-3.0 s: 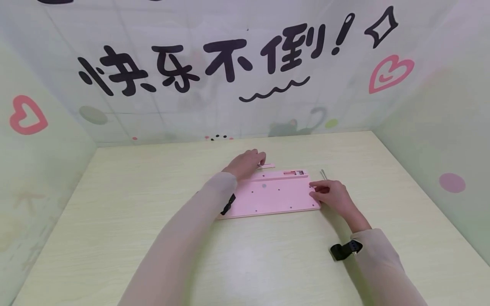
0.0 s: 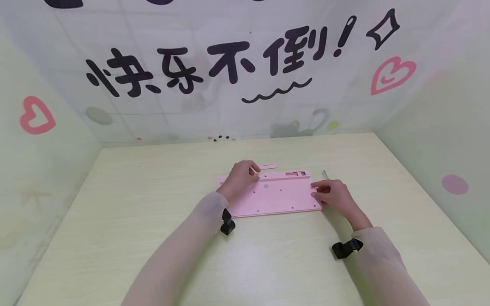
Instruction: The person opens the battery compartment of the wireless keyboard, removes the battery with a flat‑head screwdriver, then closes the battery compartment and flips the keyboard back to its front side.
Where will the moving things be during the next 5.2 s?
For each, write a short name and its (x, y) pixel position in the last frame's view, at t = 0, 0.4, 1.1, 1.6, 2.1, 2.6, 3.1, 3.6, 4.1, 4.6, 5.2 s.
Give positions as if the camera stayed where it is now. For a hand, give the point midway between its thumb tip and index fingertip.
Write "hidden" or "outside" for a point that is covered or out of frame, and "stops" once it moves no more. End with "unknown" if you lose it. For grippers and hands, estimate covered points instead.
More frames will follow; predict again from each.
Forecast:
right hand: (314, 191) (314, 192) (313, 181) (306, 163) (291, 155) (276, 157) (270, 162) (266, 165) (267, 164) (267, 164) (271, 163)

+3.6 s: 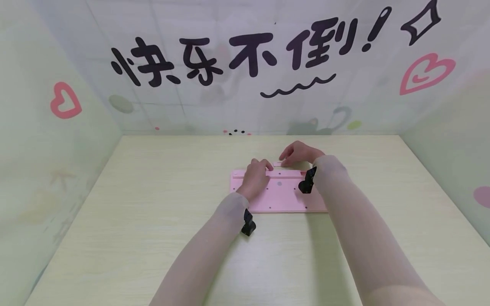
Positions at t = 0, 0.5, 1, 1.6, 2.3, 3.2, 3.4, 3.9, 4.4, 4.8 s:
pink battery cover: (283, 164) (282, 163) (282, 164) (284, 162) (289, 158) (306, 162) (307, 167) (310, 172) stops
right hand: (282, 163) (283, 162) (283, 162) (287, 160) (294, 156) (309, 162) (311, 167) (314, 171) stops

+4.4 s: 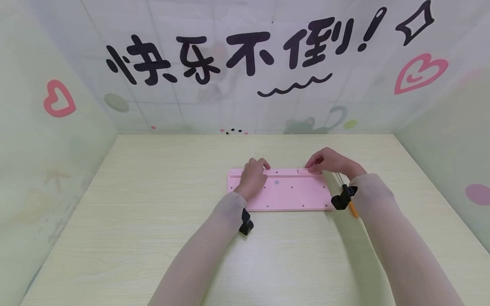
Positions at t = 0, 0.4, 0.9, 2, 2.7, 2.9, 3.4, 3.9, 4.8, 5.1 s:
left hand: (270, 172) (270, 173) (270, 172) (270, 173) (269, 173) (269, 173) (270, 174) (265, 171) (229, 182) (228, 187)
right hand: (310, 170) (309, 170) (308, 169) (308, 169) (308, 170) (308, 170) (309, 170) (313, 170) (325, 185) (326, 188)

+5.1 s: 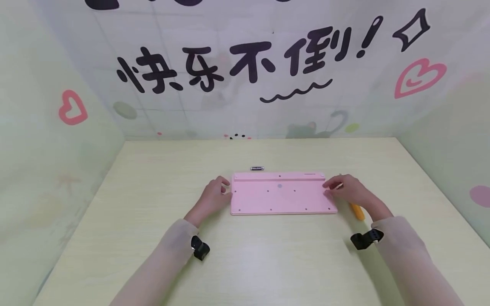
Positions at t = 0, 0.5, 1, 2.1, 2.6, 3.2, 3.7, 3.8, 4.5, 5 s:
pink wireless keyboard: (283, 193) (283, 193) (282, 193) (280, 192) (279, 190) (277, 187) (276, 185) (275, 184) (269, 174) (265, 168)
left hand: (232, 189) (236, 192) (237, 192) (235, 192) (232, 191) (229, 185) (229, 181) (229, 178) (227, 159) (230, 144)
right hand: (328, 190) (327, 193) (327, 193) (325, 190) (325, 188) (325, 187) (323, 185) (322, 186) (313, 184) (307, 184)

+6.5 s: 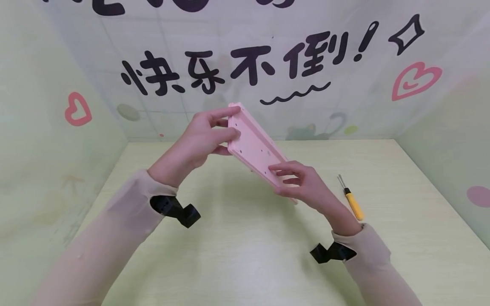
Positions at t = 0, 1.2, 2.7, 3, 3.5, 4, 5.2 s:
pink wireless keyboard: (259, 152) (262, 140) (280, 149) (284, 152) (291, 161) (292, 164) (302, 153)
left hand: (240, 119) (258, 103) (306, 109) (309, 119) (306, 140) (279, 164) (248, 175)
right hand: (274, 180) (271, 162) (286, 163) (290, 167) (300, 172) (304, 172) (319, 158)

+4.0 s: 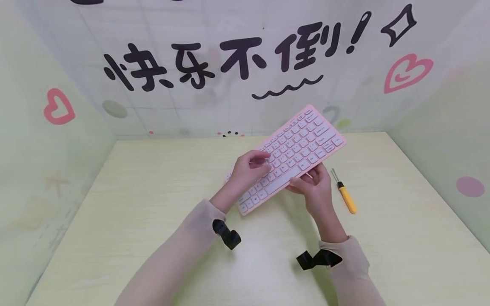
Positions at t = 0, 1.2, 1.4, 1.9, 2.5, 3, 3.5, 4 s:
pink wireless keyboard: (285, 160) (295, 149) (294, 149) (287, 155) (277, 166) (274, 178) (278, 190) (279, 191)
left hand: (272, 161) (241, 172) (240, 174) (230, 176) (224, 177) (224, 181) (230, 188) (231, 190)
right hand: (298, 168) (312, 153) (312, 154) (330, 151) (333, 157) (328, 176) (330, 193) (329, 194)

